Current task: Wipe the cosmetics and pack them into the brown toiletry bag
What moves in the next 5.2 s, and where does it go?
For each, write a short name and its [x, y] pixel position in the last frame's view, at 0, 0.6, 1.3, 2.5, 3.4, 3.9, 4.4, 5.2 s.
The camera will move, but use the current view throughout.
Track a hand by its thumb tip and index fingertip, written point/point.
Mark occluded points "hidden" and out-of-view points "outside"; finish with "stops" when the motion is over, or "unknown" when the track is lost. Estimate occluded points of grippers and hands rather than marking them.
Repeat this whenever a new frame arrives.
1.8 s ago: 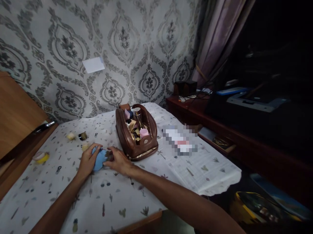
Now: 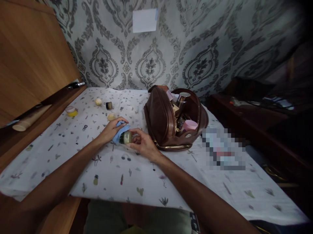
blue cleaning cloth: [119, 133] [120, 134] [124, 138] [123, 141] [127, 135] [121, 132] [128, 130] [123, 132]
jar with dark green lid: [126, 138] [128, 131] [134, 132] [135, 133] [134, 137] [130, 135] [136, 132] [131, 134]
left hand: [127, 123]/[128, 124] [127, 124]/[127, 125] [133, 128]/[134, 126] [134, 130]/[136, 125] [132, 127]/[135, 126] [128, 120]/[130, 123] [138, 143]/[134, 120] [131, 131]/[133, 125]
right hand: [126, 146]/[128, 133] [132, 137]/[133, 129] [129, 137]/[136, 129] [129, 137]/[133, 130] [129, 144]/[132, 134] [125, 145]/[130, 129] [134, 133]/[135, 127] [133, 132]/[134, 130]

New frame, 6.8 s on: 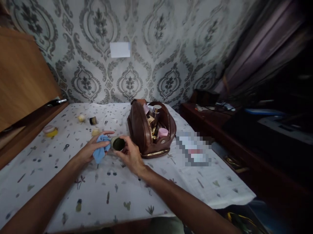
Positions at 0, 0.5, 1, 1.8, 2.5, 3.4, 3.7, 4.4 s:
blue cleaning cloth: [100, 150] [110, 135] [128, 141] [116, 143] [113, 143] [112, 141] [121, 133] [131, 123]
jar with dark green lid: [118, 144] [123, 137] [122, 141] [120, 147] [118, 146] [119, 146] [164, 126] [164, 112]
left hand: [111, 142]/[113, 133] [121, 124]/[120, 126] [137, 140]/[135, 139] [125, 130]/[124, 137] [119, 125]/[120, 134] [128, 123]/[129, 128] [152, 115]/[154, 114] [149, 116]/[146, 119]
right hand: [114, 152]/[117, 139] [119, 140]/[122, 134] unknown

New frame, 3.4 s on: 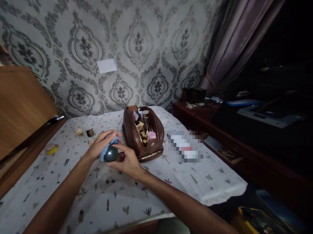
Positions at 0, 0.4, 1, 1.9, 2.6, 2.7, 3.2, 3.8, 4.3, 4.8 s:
blue cleaning cloth: [105, 151] [112, 142] [122, 131] [122, 134] hidden hidden hidden [108, 146] [58, 138] [64, 151]
jar with dark green lid: [111, 154] [141, 133] [149, 118] hidden hidden hidden hidden hidden hidden hidden
left hand: [117, 132]/[120, 136] [138, 122]/[141, 120] [137, 122]/[136, 126] [132, 123]/[133, 126] [131, 122]/[134, 125] [131, 122]/[134, 126] [132, 122]/[134, 126] [111, 132]/[115, 129] [63, 142]/[64, 136] [68, 148]/[65, 147]
right hand: [103, 164]/[107, 148] [135, 139]/[140, 126] [146, 121]/[149, 114] [140, 116]/[139, 112] [141, 121]/[141, 117] [141, 121]/[141, 117] [143, 123]/[141, 122] [136, 115]/[137, 120] [107, 159]/[112, 165] [110, 161]/[115, 167]

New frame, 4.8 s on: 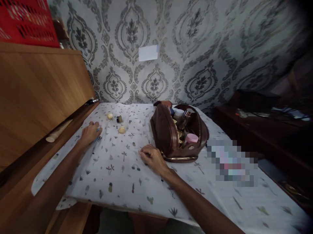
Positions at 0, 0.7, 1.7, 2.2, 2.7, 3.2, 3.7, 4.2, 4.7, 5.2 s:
blue cleaning cloth: [98, 130] [129, 151] [136, 153] [143, 152] [131, 156] [131, 153] [135, 153] [134, 159] [135, 152] [135, 158]
left hand: [101, 128]/[99, 127] [140, 140]/[139, 142] [141, 151]/[141, 148] [145, 154]/[148, 147] [138, 139]/[139, 142] [134, 135]/[138, 140] [145, 155]/[142, 145] [139, 140]/[143, 143] [140, 147]/[144, 140] [139, 146]/[140, 148]
right hand: [139, 151]/[143, 159] [136, 153]/[137, 143] [138, 158]/[139, 150] [140, 159]/[141, 150] [136, 160]/[137, 147] [137, 157]/[139, 147] [145, 145]/[142, 150] [140, 151]/[144, 146] [142, 147]/[142, 151] [140, 151]/[142, 151]

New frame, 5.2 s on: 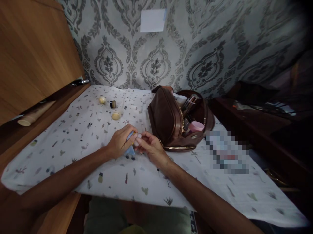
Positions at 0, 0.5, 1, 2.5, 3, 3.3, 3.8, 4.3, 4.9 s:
blue cleaning cloth: [130, 146] [127, 144] [123, 144] [129, 146] [131, 152] [141, 143] [180, 128] [160, 137] [147, 149]
pale pink jar with yellow lid: [137, 138] [132, 146] [132, 138] [138, 137] [140, 145] [155, 141] [219, 126] [191, 109] [180, 110]
left hand: [136, 133]/[137, 136] [134, 132]/[135, 133] [127, 120]/[136, 128] [137, 138]/[139, 131] [139, 134]/[142, 137] [147, 121]/[150, 126] [197, 99]/[192, 104] [168, 122]/[170, 124] [155, 136]/[157, 139]
right hand: [136, 138]/[138, 138] [128, 153]/[131, 142] [133, 146]/[136, 136] [143, 134]/[140, 140] [142, 151]/[138, 143] [160, 152]/[151, 139] [222, 141]/[204, 108] [189, 113]/[190, 105] [183, 113]/[179, 108]

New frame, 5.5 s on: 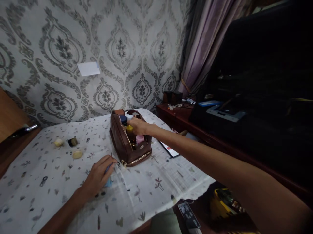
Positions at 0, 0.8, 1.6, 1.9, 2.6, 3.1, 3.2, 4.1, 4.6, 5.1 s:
blue cleaning cloth: [108, 179] [75, 164] [90, 172] [86, 171] [94, 181] [94, 181] [95, 180] [97, 180] [95, 180] [84, 179]
small cream and gold jar: [77, 154] hidden [100, 160] [100, 163] [100, 165] [96, 163] [97, 162] [100, 163] [102, 165] [97, 171]
left hand: [114, 163]/[118, 165] [77, 153]/[78, 149] [98, 169]/[99, 157] [90, 159]/[91, 152] [101, 174]/[99, 156] [96, 167]/[94, 164] [97, 167]/[94, 162] [100, 169]/[97, 158] [100, 170]/[98, 163] [88, 160]/[93, 170]
right hand: [135, 130]/[129, 128] [104, 160]/[103, 166] [95, 163]/[98, 160] [96, 163]/[96, 160] [96, 161]/[99, 169] [93, 169]/[97, 165] [93, 170]/[95, 164] [98, 160]/[100, 166] [98, 158]/[100, 169] [92, 175]/[94, 172]

